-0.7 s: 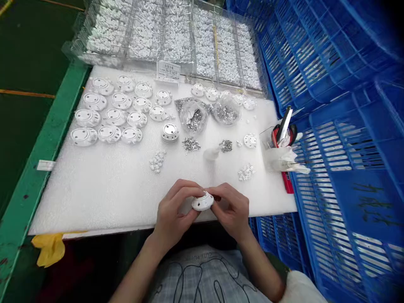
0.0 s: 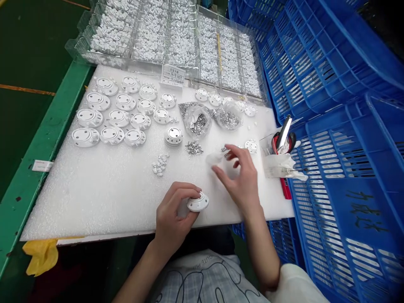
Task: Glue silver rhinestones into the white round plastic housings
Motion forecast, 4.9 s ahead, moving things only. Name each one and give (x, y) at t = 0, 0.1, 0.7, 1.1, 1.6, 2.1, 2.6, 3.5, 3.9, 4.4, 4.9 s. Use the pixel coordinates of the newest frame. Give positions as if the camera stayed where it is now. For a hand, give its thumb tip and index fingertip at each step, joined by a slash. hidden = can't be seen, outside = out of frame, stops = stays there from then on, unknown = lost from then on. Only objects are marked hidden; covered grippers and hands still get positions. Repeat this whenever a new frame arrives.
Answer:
translucent glue bottle: (214, 159) (217, 156) (218, 143) stops
thin metal rod tool: hidden hidden hidden hidden hidden hidden hidden (308, 169) (326, 179) (239, 180) (239, 179)
tiny silver rhinestone: hidden hidden hidden hidden (204, 173) (208, 183) (207, 182) hidden hidden (208, 186) (208, 186)
left hand: (198, 198)/(202, 200) (198, 198)/(203, 200) (199, 201)/(205, 201) (199, 202)/(206, 202) (198, 198)/(204, 197) (200, 198)/(210, 191) (200, 198)/(211, 188) (201, 198)/(204, 187) (198, 201)/(210, 190) stops
right hand: (216, 166)/(222, 153) (212, 159)/(213, 152) (198, 162)/(193, 164) (191, 158)/(186, 162) (204, 172)/(204, 173) (209, 183)/(210, 185) (213, 185)/(202, 187) (305, 167)/(300, 174) (354, 176)/(338, 191) (260, 170)/(255, 181) (259, 170)/(253, 181)

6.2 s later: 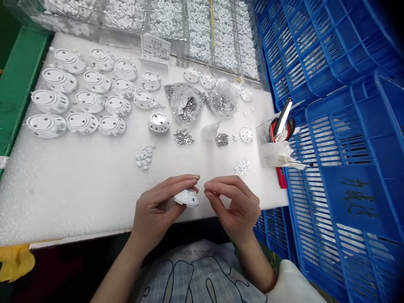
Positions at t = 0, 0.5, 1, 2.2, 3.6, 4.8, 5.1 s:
white round plastic housing: (187, 199) (194, 199) (196, 197) (191, 199) (187, 196) (186, 194) (187, 192)
translucent glue bottle: (210, 132) (210, 132) (210, 132) (210, 132) (210, 132) (243, 141) (256, 158)
tiny silver rhinestone: hidden (202, 176) (209, 183) (200, 196) (207, 185) hidden hidden
left hand: (190, 195)/(200, 182) (192, 196)/(208, 184) (193, 195)/(206, 185) (193, 192)/(196, 198) (190, 189)/(191, 195) (186, 190)/(190, 192) (189, 188)/(193, 190)
right hand: (207, 191)/(201, 189) (207, 179)/(198, 176) (210, 183)/(207, 187) (202, 199)/(199, 203) (212, 186)/(210, 186) (241, 138)/(237, 139) (260, 152)/(241, 169)

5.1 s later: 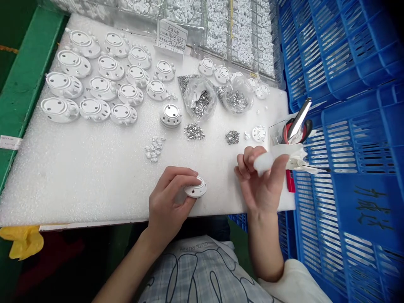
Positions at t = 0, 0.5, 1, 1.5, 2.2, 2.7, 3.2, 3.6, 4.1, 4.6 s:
translucent glue bottle: (273, 158) (247, 179) (246, 179) (246, 179) (247, 179) (252, 174) (216, 156) stops
tiny silver rhinestone: hidden hidden hidden hidden hidden hidden (200, 198) (200, 198) (200, 198) (209, 193)
left hand: (197, 184)/(202, 186) (195, 182)/(202, 185) (197, 183)/(202, 185) (196, 183)/(203, 185) (197, 183)/(204, 185) (196, 183)/(204, 186) (192, 181)/(194, 181) (191, 181)/(195, 182) stops
right hand: (281, 151)/(253, 168) (241, 169)/(246, 190) (240, 168)/(244, 190) (239, 167)/(244, 190) (240, 167)/(246, 189) (260, 164)/(250, 183) (208, 160)/(208, 154) (229, 175)/(228, 176) (204, 202)/(203, 206) (208, 193)/(208, 200)

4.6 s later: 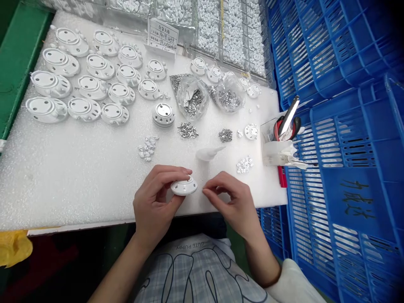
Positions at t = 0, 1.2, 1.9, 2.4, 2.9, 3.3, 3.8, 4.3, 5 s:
white round plastic housing: (184, 186) (195, 199) (193, 194) (194, 196) (194, 196) (193, 195) (201, 195) (207, 203) (211, 209)
thin metal rod tool: (302, 163) (302, 163) (277, 171) (252, 179) (259, 180) (354, 181) (300, 157) stops
tiny silver rhinestone: (203, 190) hidden hidden (210, 179) (208, 179) (205, 179) (210, 182) (215, 186) (219, 185)
left hand: (187, 182)/(191, 179) (200, 197)/(208, 189) (201, 190)/(205, 182) (201, 194)/(210, 182) (201, 195)/(210, 182) (200, 193)/(203, 184) (204, 196)/(215, 184) (200, 200)/(220, 193) (205, 204)/(226, 196)
right hand: (202, 191)/(202, 197) (290, 185)/(279, 186) (382, 169)/(356, 182) (292, 168)/(270, 184) (305, 169)/(277, 185) (396, 183)/(362, 194) (266, 177)/(266, 179) (218, 186)/(212, 184) (218, 183)/(217, 186)

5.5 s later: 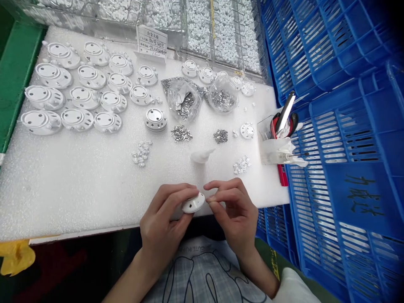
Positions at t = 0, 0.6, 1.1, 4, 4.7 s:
white round plastic housing: (193, 203) (191, 204) (193, 206) (179, 189) (185, 193)
left hand: (187, 197)/(199, 196) (192, 197)/(198, 208) (193, 205)/(202, 210) (183, 189)/(184, 186) (185, 189)/(190, 195)
right hand: (209, 199)/(210, 206) (200, 202)/(201, 206) (203, 204)/(201, 210) (186, 197)/(186, 200) (194, 191)/(193, 196)

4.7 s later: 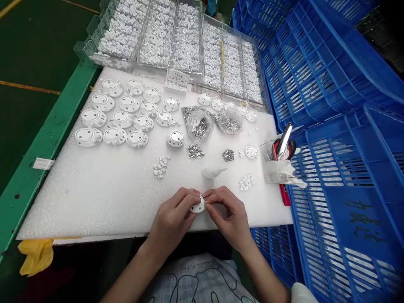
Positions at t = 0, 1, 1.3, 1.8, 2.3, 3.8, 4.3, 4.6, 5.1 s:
right hand: (205, 203)/(204, 208) (211, 200)/(207, 200) (206, 201)/(206, 205) (206, 202)/(206, 206) (206, 203)/(206, 207) (215, 193)/(211, 195) (213, 191)/(209, 194) (214, 199)/(213, 203) (213, 199)/(210, 199)

